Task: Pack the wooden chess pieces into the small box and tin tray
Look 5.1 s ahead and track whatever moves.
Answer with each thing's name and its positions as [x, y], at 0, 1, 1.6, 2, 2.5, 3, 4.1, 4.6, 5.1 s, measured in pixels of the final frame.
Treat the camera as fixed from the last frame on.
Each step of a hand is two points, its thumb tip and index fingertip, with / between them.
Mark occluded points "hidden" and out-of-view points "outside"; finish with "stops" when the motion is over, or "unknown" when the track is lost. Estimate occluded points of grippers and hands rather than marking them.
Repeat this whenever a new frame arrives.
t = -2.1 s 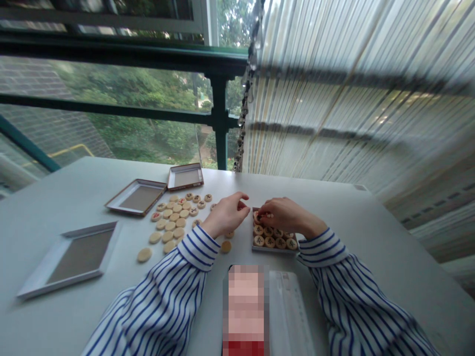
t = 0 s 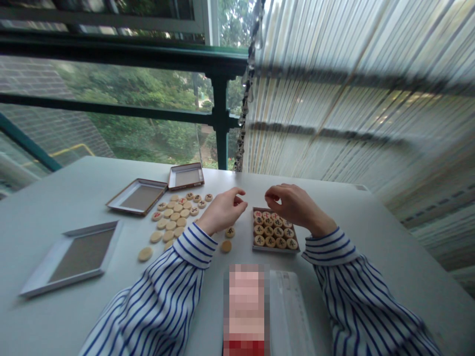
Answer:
round wooden chess piece: hidden [197, 223] [197, 223] [196, 223] [196, 221] [195, 217] [238, 198] [254, 202] [256, 202]
left hand: [248, 202]/[247, 196] [209, 176]/[209, 173] [198, 221]/[200, 214] [199, 223]/[199, 216] [199, 221]/[199, 215] [200, 218]/[199, 210] [243, 203]/[242, 194] [261, 206]/[258, 201] [256, 198]/[256, 200]
right hand: [270, 199]/[268, 201] [268, 193]/[266, 194] [245, 211]/[242, 210] [237, 220]/[233, 216] [238, 219]/[235, 215] [239, 219]/[236, 214] [272, 191]/[265, 186] [273, 191]/[267, 186] [263, 203]/[260, 204]

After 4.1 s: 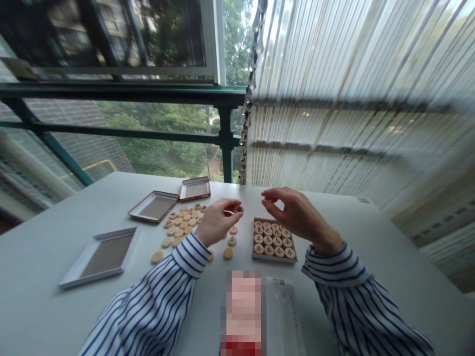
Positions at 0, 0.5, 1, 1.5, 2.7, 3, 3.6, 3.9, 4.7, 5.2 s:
round wooden chess piece: [239, 209] [253, 212] [254, 212] stops
left hand: [242, 213]/[242, 205] [259, 216]/[257, 212] [254, 208]/[255, 210] [256, 207]/[255, 209] [257, 208]/[257, 208] [257, 209]/[258, 208] [257, 209]/[259, 210] [256, 209]/[258, 210] [256, 208]/[256, 211] [254, 214]/[255, 212]
right hand: [267, 202]/[261, 197] [268, 202]/[264, 198] [260, 213]/[259, 214] [260, 211]/[256, 212] [261, 211]/[255, 209] [261, 211]/[256, 209] [262, 210]/[257, 211] [261, 211]/[254, 211] [257, 217]/[253, 213] [259, 217]/[256, 214]

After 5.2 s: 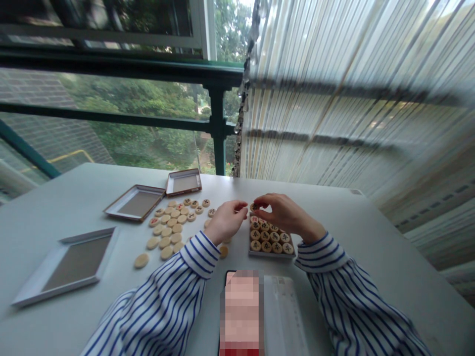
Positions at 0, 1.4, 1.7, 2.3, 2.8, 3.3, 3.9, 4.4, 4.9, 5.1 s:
round wooden chess piece: [255, 207] [255, 216] stops
left hand: [250, 208]/[251, 206] [249, 218]/[251, 212] stops
right hand: [256, 212]/[252, 208] [259, 217]/[260, 217] [260, 218]/[260, 218] [260, 219]/[260, 219] [259, 217]/[256, 218] stops

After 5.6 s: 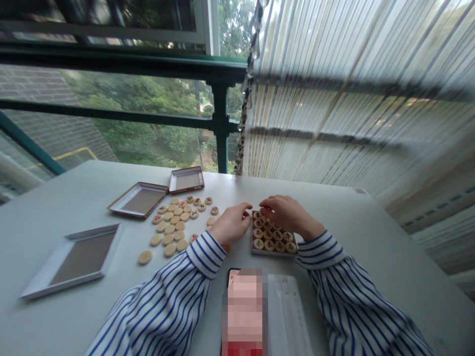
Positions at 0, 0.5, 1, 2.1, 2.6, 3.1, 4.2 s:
round wooden chess piece: [194, 215] [194, 215] [194, 215] [194, 215] [195, 211] [202, 204] [240, 202]
left hand: [250, 216]/[253, 208] [232, 194]/[231, 189] [210, 182]/[208, 177] [195, 207]/[198, 204] [195, 213]/[198, 212] [201, 209]/[206, 203] [244, 207]/[244, 196]
right hand: [263, 209]/[261, 208] [266, 198]/[261, 196] [274, 189]/[266, 186] [239, 195]/[234, 193] [234, 204]/[228, 201] [236, 202]/[231, 199] [271, 199]/[265, 199]

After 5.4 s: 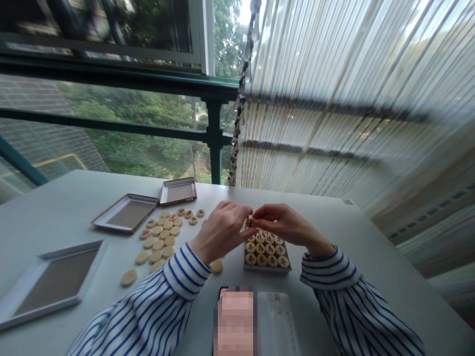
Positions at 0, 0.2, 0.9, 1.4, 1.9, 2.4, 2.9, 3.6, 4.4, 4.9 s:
round wooden chess piece: [250, 222] [252, 220] [252, 218] [252, 218] [259, 220] [260, 223] [261, 225] stops
left hand: [257, 229]/[251, 217] [252, 224]/[250, 211] [249, 218]/[252, 218] [249, 218]/[250, 215] [241, 219]/[243, 213] [244, 225]/[245, 219] [245, 227]/[246, 222] stops
right hand: [254, 222]/[251, 222] [256, 221]/[253, 220] [256, 224]/[249, 220] [255, 224]/[252, 218] [261, 225]/[258, 221] [262, 226]/[259, 224] [262, 226]/[261, 225] [265, 230]/[264, 229] stops

